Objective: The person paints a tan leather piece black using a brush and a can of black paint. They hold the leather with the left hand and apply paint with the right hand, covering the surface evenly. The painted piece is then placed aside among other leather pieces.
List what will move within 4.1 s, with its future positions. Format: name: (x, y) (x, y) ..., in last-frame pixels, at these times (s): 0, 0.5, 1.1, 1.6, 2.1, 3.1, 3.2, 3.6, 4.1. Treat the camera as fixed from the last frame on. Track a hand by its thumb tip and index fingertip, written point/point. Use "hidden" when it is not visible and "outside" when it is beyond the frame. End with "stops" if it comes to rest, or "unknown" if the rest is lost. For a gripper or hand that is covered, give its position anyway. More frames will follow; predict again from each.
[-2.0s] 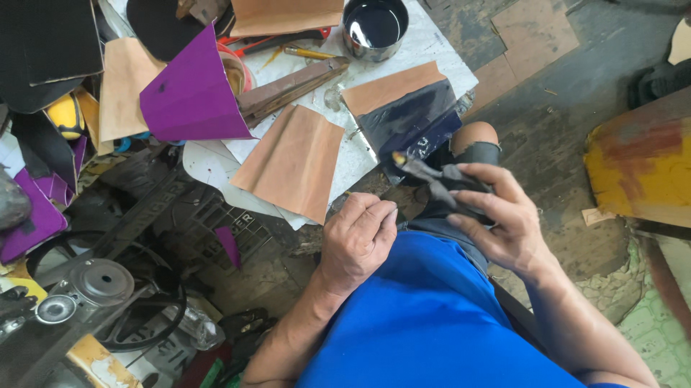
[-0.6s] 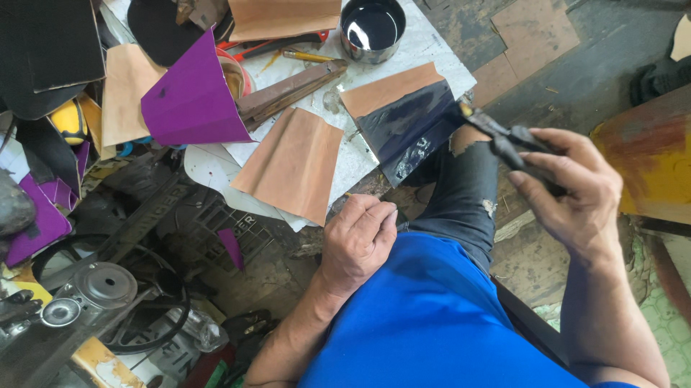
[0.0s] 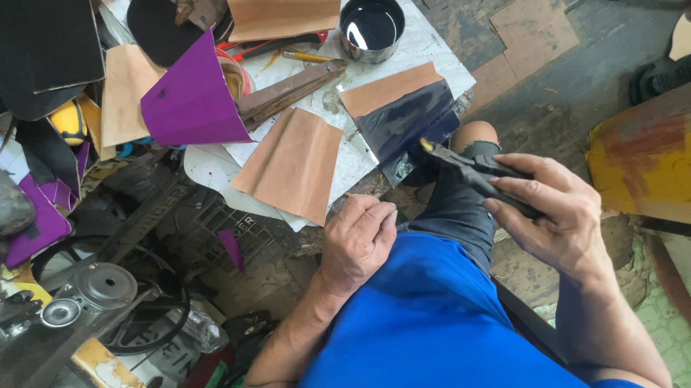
black-handled pliers gripping a paint sponge: (473, 172) (506, 145) (496, 165) (436, 171) (491, 128) (430, 136) (422, 137) (450, 109) (445, 95)
left hand: (394, 208)/(394, 208) (393, 206)/(393, 207) (392, 209)/(392, 212) (386, 212)/(389, 216) (386, 213)/(393, 214) (384, 210)/(388, 211) (381, 211)/(384, 212) stops
right hand: (488, 205)/(492, 186) (516, 175)/(523, 159) (503, 203)/(510, 180) (450, 210)/(455, 188) (491, 170)/(501, 151) (446, 169)/(453, 146) (434, 171)/(441, 151) (459, 140)/(469, 121) (449, 131)/(458, 112)

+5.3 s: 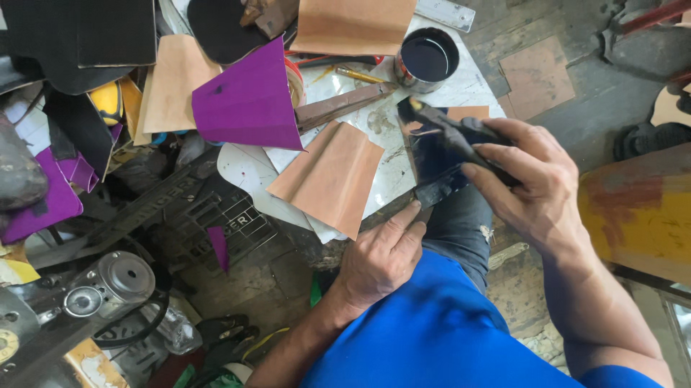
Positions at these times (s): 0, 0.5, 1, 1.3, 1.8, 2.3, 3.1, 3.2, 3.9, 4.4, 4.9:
black-handled pliers gripping a paint sponge: (462, 134) (481, 135) (475, 126) (468, 128) (480, 125) (482, 116) (478, 119) (482, 118) (561, 127) (571, 133) (538, 132)
right hand: (464, 170)/(476, 152) (493, 171)/(502, 145) (486, 158)/(495, 135) (479, 160)/(486, 138) (488, 162)/(497, 136) (506, 152)/(502, 121) (503, 155)/(510, 136) (509, 153)/(507, 127) (572, 164)/(581, 141) (578, 171)/(585, 148) (544, 169)/(548, 148)

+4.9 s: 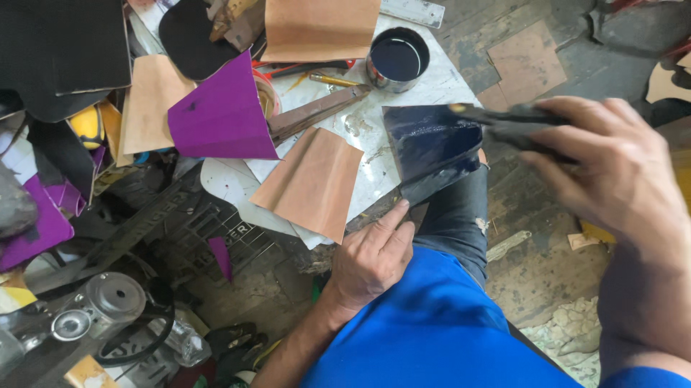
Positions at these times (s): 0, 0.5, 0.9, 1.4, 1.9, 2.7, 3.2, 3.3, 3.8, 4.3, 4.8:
black-handled pliers gripping a paint sponge: (510, 124) (490, 122) (438, 128) (498, 122) (543, 130) (474, 85) (509, 91) (520, 97) (483, 156) (503, 154) (472, 158)
leather piece coated in black paint: (432, 149) (432, 149) (430, 149) (458, 159) (459, 159) (421, 167) (423, 170) (422, 168) stops
left hand: (402, 227)/(410, 225) (402, 229)/(409, 227) (402, 227)/(407, 228) (414, 218)/(415, 218) (431, 214)/(417, 177) (398, 233)/(391, 201) (400, 231)/(405, 233) (402, 224)/(406, 226) (403, 219)/(405, 213) (407, 221)/(407, 214) (399, 221)/(407, 214)
right hand: (519, 160)/(521, 139) (495, 163)/(501, 138) (450, 161)/(457, 143) (504, 160)/(513, 143) (554, 162)/(546, 159) (493, 124)/(487, 109) (526, 138)/(518, 117) (536, 149)/(534, 131) (509, 193)/(513, 176) (508, 192)/(514, 171) (476, 195)/(480, 176)

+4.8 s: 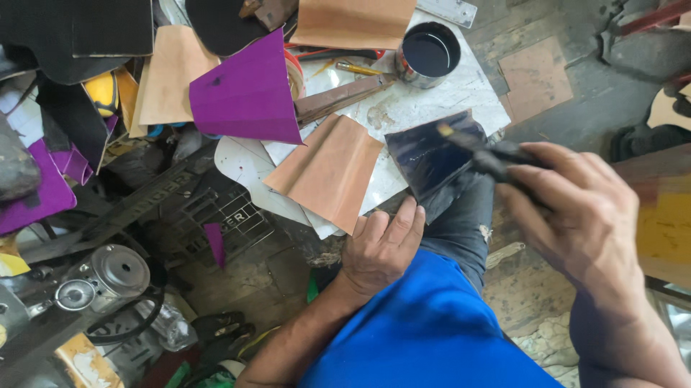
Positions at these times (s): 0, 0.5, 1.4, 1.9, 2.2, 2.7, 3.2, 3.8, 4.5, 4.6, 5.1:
black-handled pliers gripping a paint sponge: (493, 156) (471, 154) (468, 162) (464, 167) (494, 160) (508, 155) (540, 145) (530, 147) (508, 152) (475, 162) (443, 166)
right hand: (493, 194)/(499, 175) (476, 184)/(482, 169) (476, 190)/(486, 175) (468, 201)/(478, 181) (497, 197)/(504, 177) (507, 194)/(516, 174) (536, 170)/(551, 161) (531, 181)/(546, 161) (520, 183)/(533, 159) (489, 194)/(498, 172) (456, 204)/(466, 184)

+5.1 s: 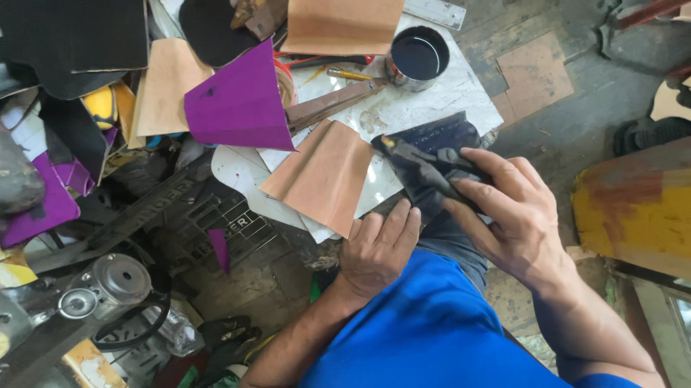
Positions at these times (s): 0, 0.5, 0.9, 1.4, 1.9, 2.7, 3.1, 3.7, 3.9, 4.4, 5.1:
black-handled pliers gripping a paint sponge: (435, 167) (443, 165) (519, 145) (514, 150) (495, 156) (450, 172) (455, 167) (442, 161) (451, 160) (439, 166) (482, 157)
right hand: (449, 204)/(459, 185) (447, 196)/(458, 181) (512, 177)/(525, 165) (510, 186)/(521, 167) (491, 191)/(502, 173) (460, 207)/(467, 187) (462, 198)/(469, 182) (453, 190)/(461, 172) (460, 191)/(471, 172) (445, 202)/(454, 184) (483, 190)/(493, 173)

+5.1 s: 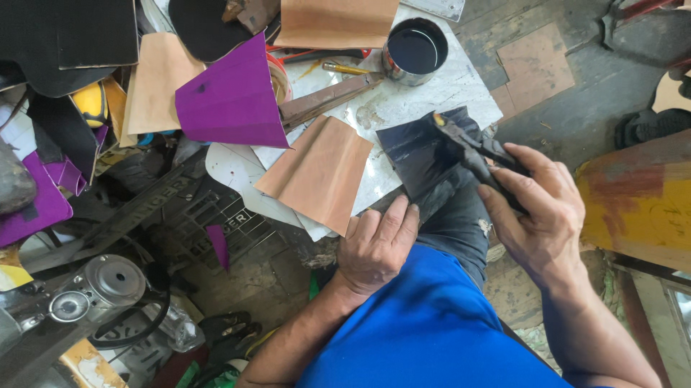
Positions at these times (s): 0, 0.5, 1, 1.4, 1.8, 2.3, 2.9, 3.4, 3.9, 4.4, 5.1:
black-handled pliers gripping a paint sponge: (480, 154) (528, 145) (458, 168) (478, 157) (516, 144) (487, 148) (484, 145) (493, 153) (461, 164) (533, 146) (475, 178)
right hand: (481, 188)/(492, 170) (525, 178)/(539, 159) (467, 203)/(478, 183) (480, 192)/(490, 173) (519, 177)/(528, 163) (497, 183)/(508, 158) (486, 185)/(498, 162) (504, 188)/(518, 162) (467, 201)/(478, 180) (529, 182)/(544, 165) (479, 217)/(489, 194)

